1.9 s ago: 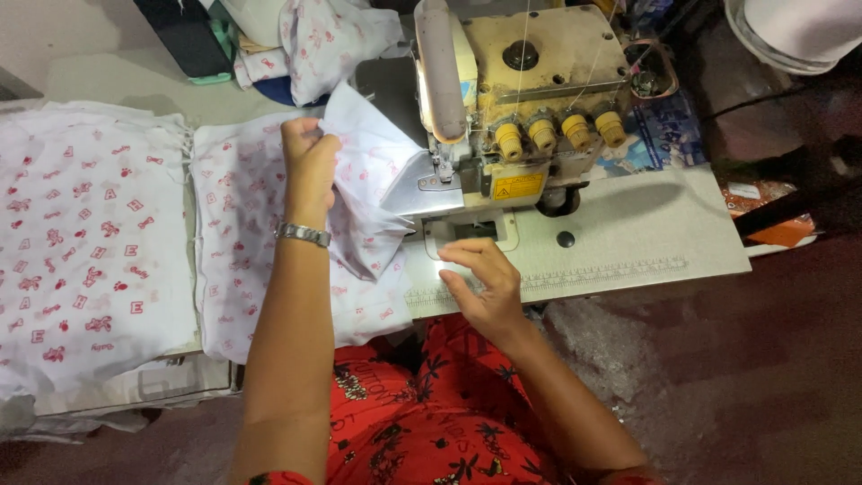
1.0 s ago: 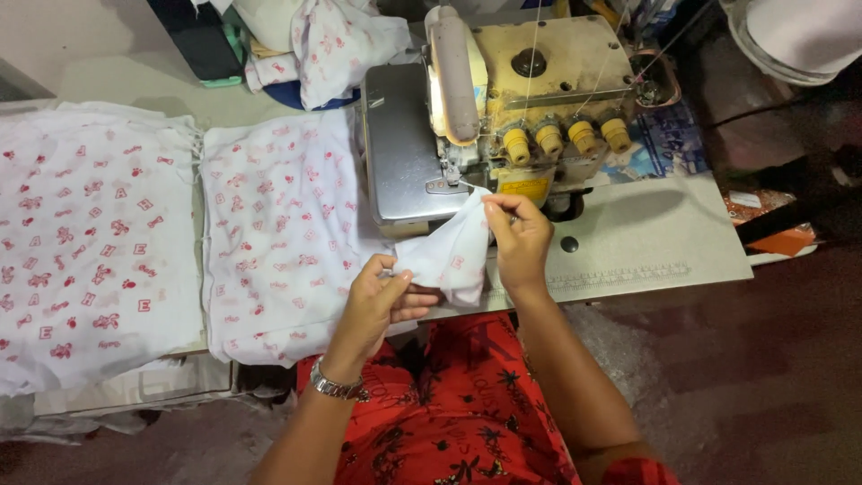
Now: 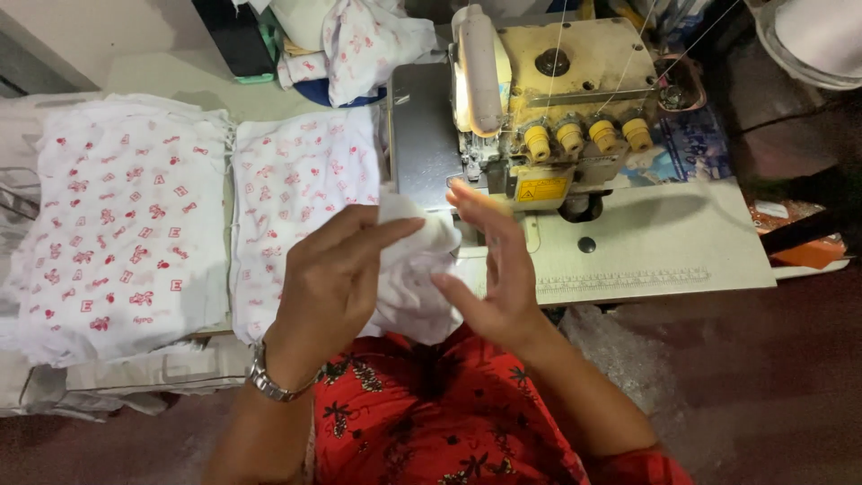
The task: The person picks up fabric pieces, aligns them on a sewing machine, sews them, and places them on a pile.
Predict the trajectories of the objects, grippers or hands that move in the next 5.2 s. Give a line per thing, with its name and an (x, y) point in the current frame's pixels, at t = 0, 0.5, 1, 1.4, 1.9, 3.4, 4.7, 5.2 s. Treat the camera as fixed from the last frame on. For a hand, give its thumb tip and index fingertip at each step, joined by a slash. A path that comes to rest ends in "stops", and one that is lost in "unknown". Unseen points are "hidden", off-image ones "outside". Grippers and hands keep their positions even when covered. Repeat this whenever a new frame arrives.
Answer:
white fabric piece with red print: (415, 276) (398, 344) (400, 262) (421, 273) (423, 270) (403, 270) (358, 312) (434, 253)
left hand: (371, 240)/(415, 222) (279, 383)/(325, 313) (319, 194)/(326, 161) (468, 198)/(474, 195) (463, 187)/(474, 188) (441, 177)/(443, 174) (198, 216)/(143, 192) (477, 160)/(477, 154)
right hand: (433, 272)/(464, 205) (504, 334)/(489, 306) (469, 199)/(478, 192) (466, 203)/(497, 190) (480, 198)/(489, 199) (433, 243)/(448, 236) (484, 391)/(498, 386) (486, 311)/(500, 294)

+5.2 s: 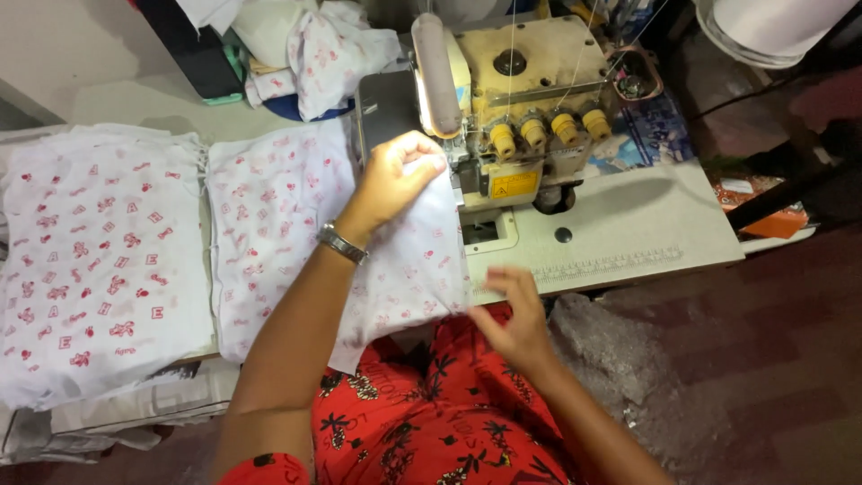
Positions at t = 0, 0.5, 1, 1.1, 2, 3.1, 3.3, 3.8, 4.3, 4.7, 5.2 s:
white fabric piece with red print: (411, 256) (403, 263) (405, 262) (406, 261) (409, 262) (415, 267) (412, 265) (419, 267) (426, 268) (361, 244) (366, 245)
left hand: (444, 161)/(444, 155) (437, 162)/(438, 155) (436, 155)/(438, 148) (437, 152)/(438, 147) (441, 158)/(440, 154) (443, 167)/(446, 166) (438, 166)/(445, 165) (442, 173)/(443, 173) (440, 185)/(429, 192) (454, 218)/(449, 191) (451, 213)/(453, 185)
right hand: (469, 308)/(480, 291) (442, 247)/(456, 245) (450, 243)/(458, 237) (451, 242)/(460, 237) (458, 241)/(466, 236) (449, 222)/(468, 211) (448, 216)/(467, 211) (450, 229)/(469, 223) (452, 238)/(469, 234) (458, 239)/(473, 236) (460, 222)/(476, 221)

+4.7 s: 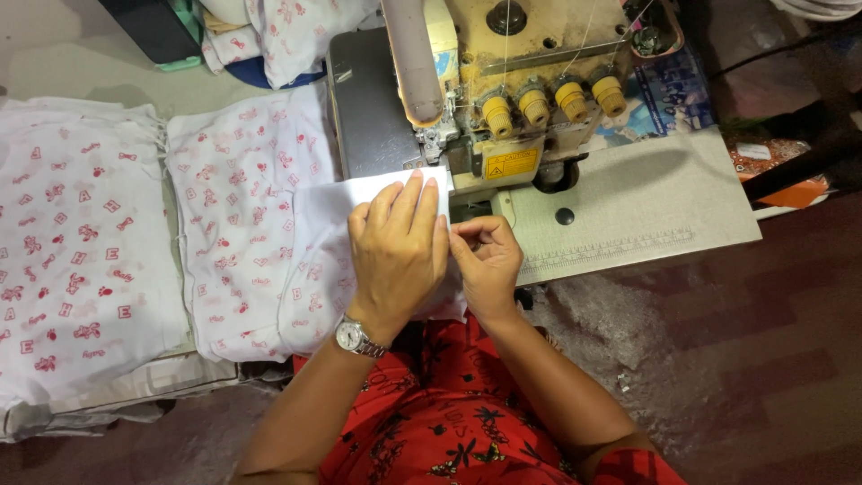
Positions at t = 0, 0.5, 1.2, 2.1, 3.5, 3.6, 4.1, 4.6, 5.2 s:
white fabric piece with red print: (337, 242) (343, 242) (338, 253) (381, 255) (371, 263) (371, 264) (375, 262) (377, 257) (381, 275)
left hand: (442, 213)/(435, 180) (438, 206)/(441, 172) (432, 237)/(429, 201) (439, 373)/(433, 353) (356, 298)/(353, 295) (356, 298)/(354, 295) (365, 302)/(360, 301) (366, 305)/(362, 305) (466, 399)/(455, 396)
right hand: (448, 230)/(465, 226) (450, 211)/(469, 209) (437, 269)/(434, 256) (441, 332)/(428, 331) (415, 319)/(423, 318) (414, 320)/(423, 318) (417, 318)/(423, 316) (418, 320)/(423, 317) (442, 253)/(464, 225)

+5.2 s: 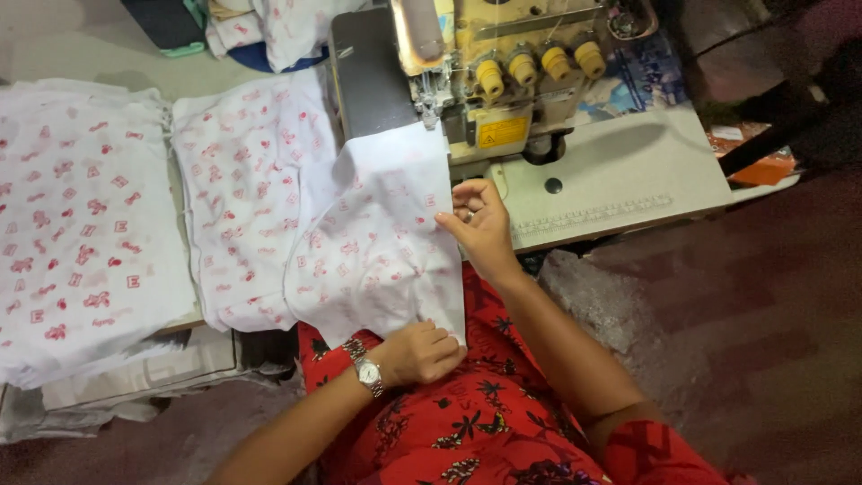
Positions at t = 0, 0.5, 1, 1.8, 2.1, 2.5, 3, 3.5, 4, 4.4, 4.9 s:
white fabric piece with red print: (384, 236) (387, 234) (384, 233) (384, 233) (382, 233) (386, 225) (414, 204) (419, 197) stops
left hand: (467, 352)/(456, 352) (470, 355)/(455, 357) (469, 358)/(453, 361) (444, 368)/(442, 364) (401, 358)/(402, 356) (391, 304)/(391, 304) (393, 172)/(390, 177) (406, 153)/(403, 156) (402, 150)/(403, 147) stops
right hand: (442, 213)/(462, 187) (449, 247)/(464, 222) (453, 269)/(461, 259) (463, 268)/(471, 262) (465, 267)/(451, 268) (453, 269)/(451, 263) (456, 270)/(457, 266) (459, 266)/(460, 262) (464, 264)/(464, 258) (461, 267)/(463, 262) (463, 273)/(463, 266)

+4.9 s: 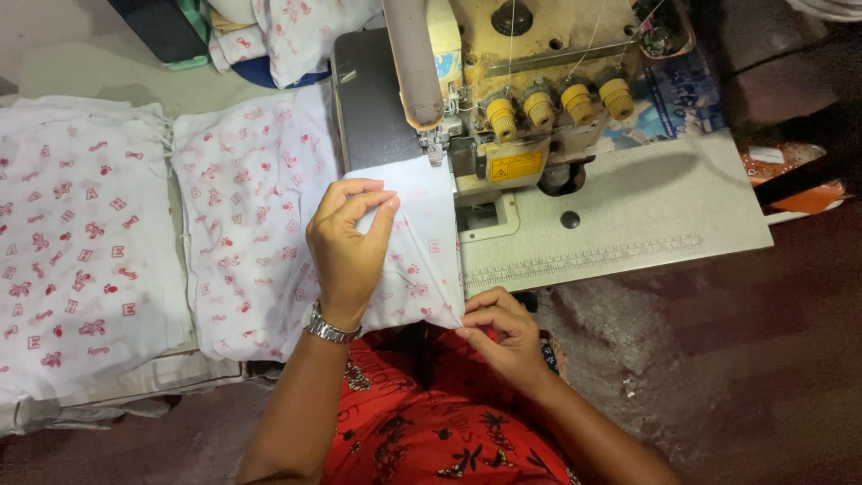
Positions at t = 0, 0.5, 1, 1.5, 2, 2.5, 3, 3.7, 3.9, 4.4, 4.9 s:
white fabric piece with red print: (412, 247) (409, 246) (401, 235) (404, 206) (397, 177) (388, 153) (382, 145) (366, 134) (366, 132) (348, 153) (347, 245)
left hand: (393, 198)/(392, 196) (393, 192)/(392, 191) (385, 171)/(375, 169) (389, 152)/(378, 151) (379, 153)/(373, 135) (373, 141)/(364, 117) (363, 125)/(350, 102) (346, 98)/(328, 91) (333, 91)/(335, 103) (306, 118)/(295, 112) (318, 244)/(330, 225)
right hand: (457, 329)/(458, 322) (457, 324)/(459, 316) (453, 299)/(456, 294) (447, 268)/(450, 262) (445, 234)/(449, 228) (442, 202)/(444, 196) (444, 192)/(440, 172) (448, 243)/(449, 219) (445, 249)/(443, 228) (435, 245)/(432, 227) (410, 247)/(404, 204)

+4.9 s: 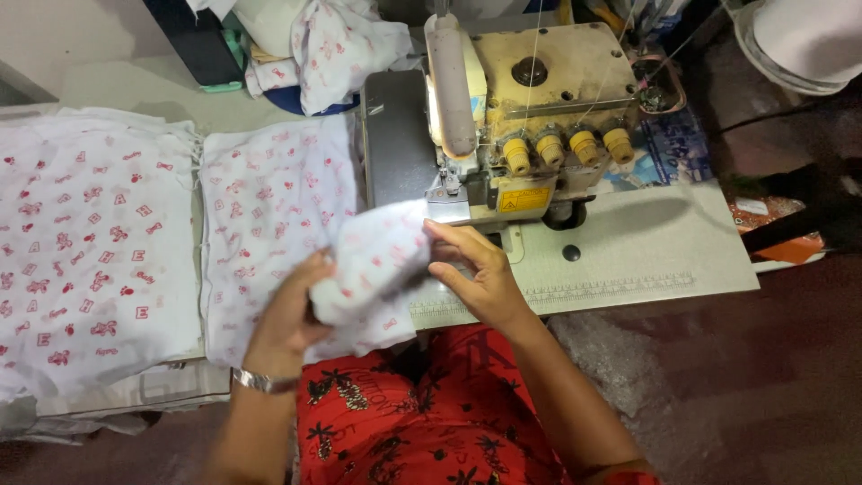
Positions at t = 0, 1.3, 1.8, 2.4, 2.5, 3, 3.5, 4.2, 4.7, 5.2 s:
white fabric piece with red print: (374, 259) (419, 364) (411, 380) (153, 408) (197, 315) (274, 240) (262, 249) stops
left hand: (344, 257)/(354, 241) (419, 333)/(422, 301) (338, 376)/(332, 366) outside/(12, 230) (67, 181)/(48, 154) (258, 252)/(262, 231) (151, 364)/(150, 326) (126, 362)/(136, 351) (95, 356)/(101, 347) (120, 355)/(81, 337)
right hand: (429, 266)/(426, 226) (427, 375)/(424, 289) (488, 312)/(487, 308) (309, 251)/(310, 226) (264, 185)/(254, 156) (286, 281)/(257, 254) (231, 288)/(213, 280) (167, 319)/(152, 320) (138, 332)/(115, 324) (89, 338)/(95, 338)

